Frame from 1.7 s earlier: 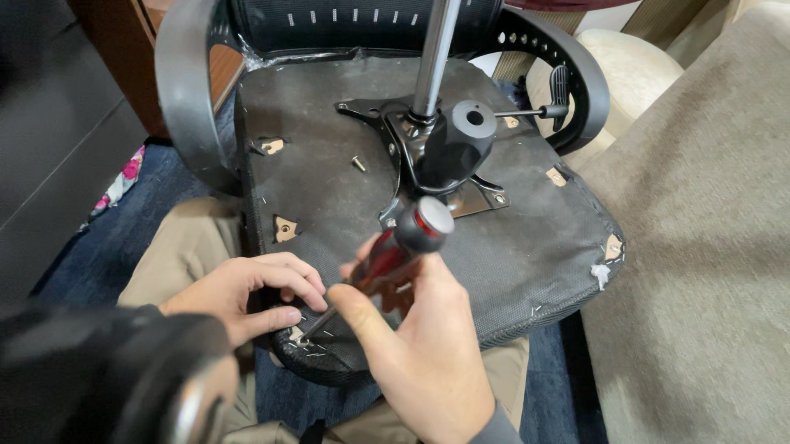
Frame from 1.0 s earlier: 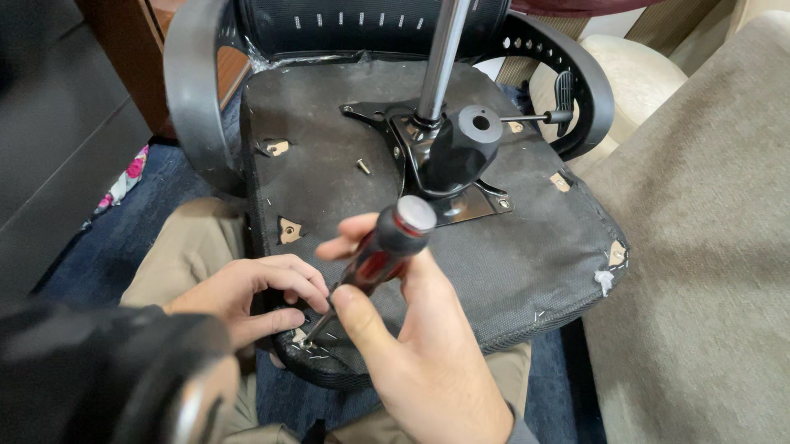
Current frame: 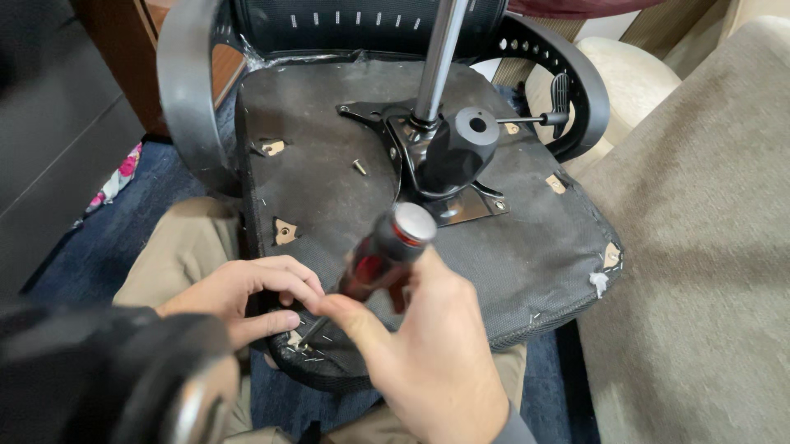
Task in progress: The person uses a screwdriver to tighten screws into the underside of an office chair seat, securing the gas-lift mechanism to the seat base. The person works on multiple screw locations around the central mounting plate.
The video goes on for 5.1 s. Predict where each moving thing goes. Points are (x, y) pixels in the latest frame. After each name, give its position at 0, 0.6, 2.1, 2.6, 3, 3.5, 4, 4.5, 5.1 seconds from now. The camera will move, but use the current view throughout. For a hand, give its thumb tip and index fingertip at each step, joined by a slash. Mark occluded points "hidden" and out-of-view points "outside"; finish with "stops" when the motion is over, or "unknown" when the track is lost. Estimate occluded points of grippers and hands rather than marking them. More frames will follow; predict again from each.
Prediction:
red and black screwdriver: (370, 266) (374, 257) (368, 264) (359, 249) (366, 242) (363, 243) (365, 250) (382, 261) (388, 250)
left hand: (295, 325)/(315, 310) (297, 325)/(317, 310) (299, 325)/(313, 307) (297, 325)/(315, 312) (296, 332)/(312, 325) (303, 326)/(319, 308) (302, 321)/(320, 306) (299, 320)/(321, 308) (297, 348)/(318, 325)
right hand: (324, 306)/(360, 270) (323, 286)/(363, 250) (305, 299)/(343, 249) (326, 291)/(337, 242) (327, 276)/(344, 240) (325, 278)/(350, 225) (328, 283)/(348, 237) (339, 285)/(368, 254) (348, 270)/(387, 235)

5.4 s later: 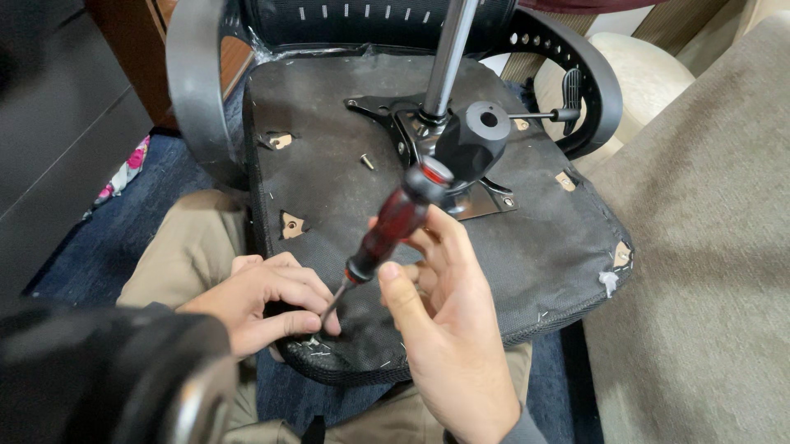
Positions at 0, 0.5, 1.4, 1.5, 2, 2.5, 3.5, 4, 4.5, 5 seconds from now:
red and black screwdriver: (385, 236) (406, 252) (383, 233) (394, 241) (375, 226) (388, 229) (382, 236) (377, 233) (386, 240) (396, 242)
left hand: (316, 332)/(326, 331) (319, 336)/(333, 324) (317, 336)/(334, 332) (318, 343)/(324, 323) (317, 320)/(329, 320) (363, 285)/(367, 255) (354, 251)/(378, 254) (351, 255)/(380, 263) (361, 270)/(379, 260) (365, 268)/(376, 258)
right hand: (381, 271)/(402, 212) (375, 265)/(403, 213) (354, 264)/(378, 229) (352, 257)/(380, 222) (354, 259)/(363, 229) (353, 249)/(380, 222) (366, 236)/(380, 203) (379, 242)/(380, 210) (373, 225)/(394, 200) (380, 238)/(406, 207)

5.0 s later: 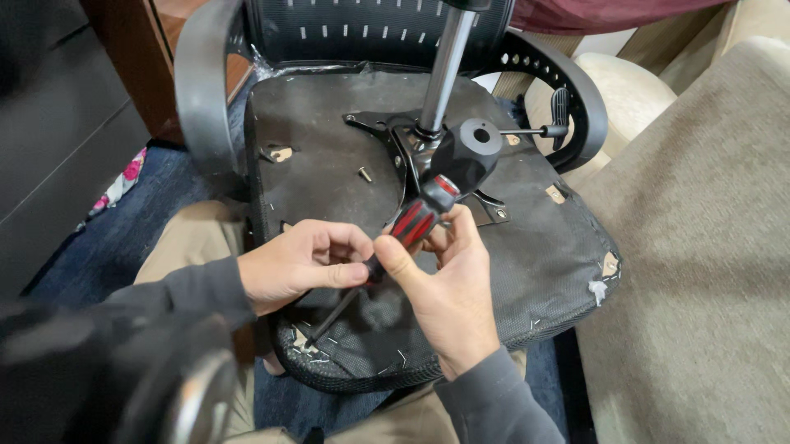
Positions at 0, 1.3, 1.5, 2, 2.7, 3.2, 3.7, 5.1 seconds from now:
red and black screwdriver: (395, 247) (389, 233) (387, 234) (393, 241) (398, 248) (387, 246) (399, 252) (480, 284)
left hand: (365, 273)/(376, 263) (369, 270)/(382, 264) (356, 260)/(381, 262) (350, 268)/(382, 273) (355, 276)/(380, 274) (311, 309)/(311, 288) (300, 319)/(308, 294) (269, 234)/(268, 212)
right hand: (380, 242)/(404, 213) (374, 246)/(404, 220) (387, 240)/(393, 215) (374, 243)/(391, 218) (380, 262)/(392, 229) (362, 280)/(381, 227) (373, 277)/(396, 209) (448, 277)/(473, 282)

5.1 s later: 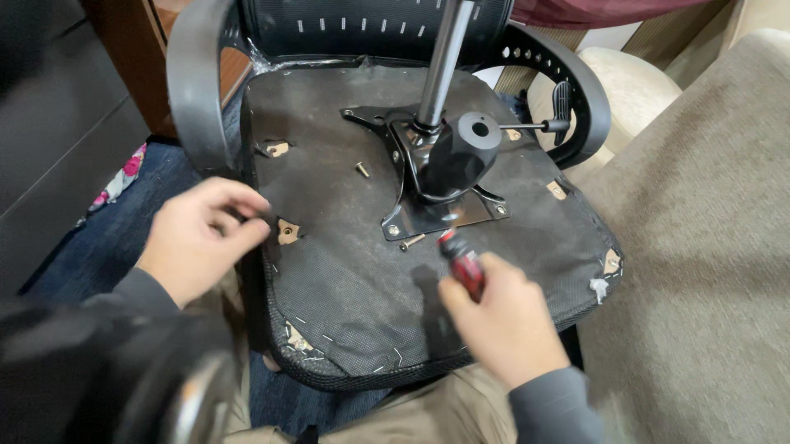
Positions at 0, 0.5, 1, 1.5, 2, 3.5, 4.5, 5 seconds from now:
red and black screwdriver: (476, 286) (458, 314) (456, 289) (453, 275) (452, 315) (363, 257) (332, 253) (327, 254)
black office chair: (411, 185) (415, 183) (384, 171) (403, 187) (399, 184) (381, 182) stops
long metal screw: (412, 242) (412, 242) (412, 242) hidden hidden (332, 248) (323, 249) (319, 250)
left hand: (263, 233)/(262, 210) (247, 223)/(206, 180) (242, 233)/(206, 196) (292, 253)/(269, 239) (297, 202)/(311, 223) (281, 238)/(279, 240) (302, 248)/(315, 240) (307, 253)/(318, 231)
right hand: (444, 278)/(469, 284) (420, 294)/(447, 290) (422, 275)/(445, 270) (419, 254)/(436, 243) (430, 294)/(442, 273) (327, 244)/(332, 245) (304, 239)/(324, 251) (301, 240)/(322, 243)

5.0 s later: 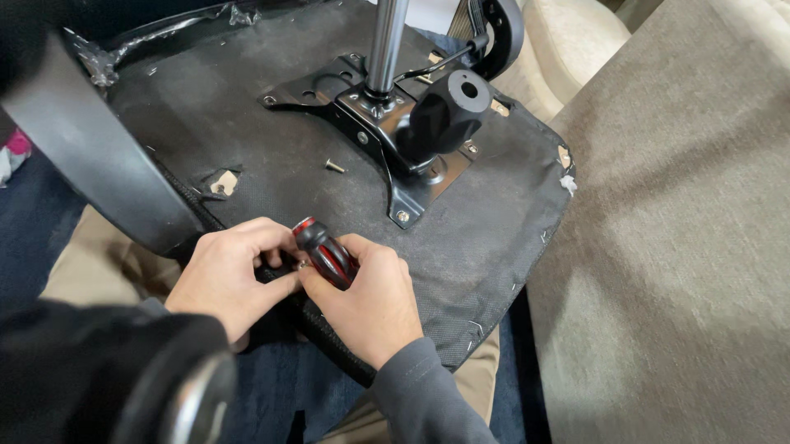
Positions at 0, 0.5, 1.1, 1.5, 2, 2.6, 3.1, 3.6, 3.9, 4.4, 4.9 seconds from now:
red and black screwdriver: (339, 271) (354, 261) stops
left hand: (301, 276)/(296, 246) (308, 287)/(310, 256) (293, 268)/(294, 211) (303, 276)/(296, 254) (300, 272)/(307, 251) (310, 277)/(298, 256) (306, 273)/(309, 253) (302, 282)/(311, 253) (302, 268)/(312, 250) (312, 275)/(304, 239) (302, 275)/(306, 252)
right hand: (306, 272)/(322, 261) (319, 260)/(324, 258) (316, 263)/(324, 252) (311, 266)/(326, 265) (318, 258)/(326, 258) stops

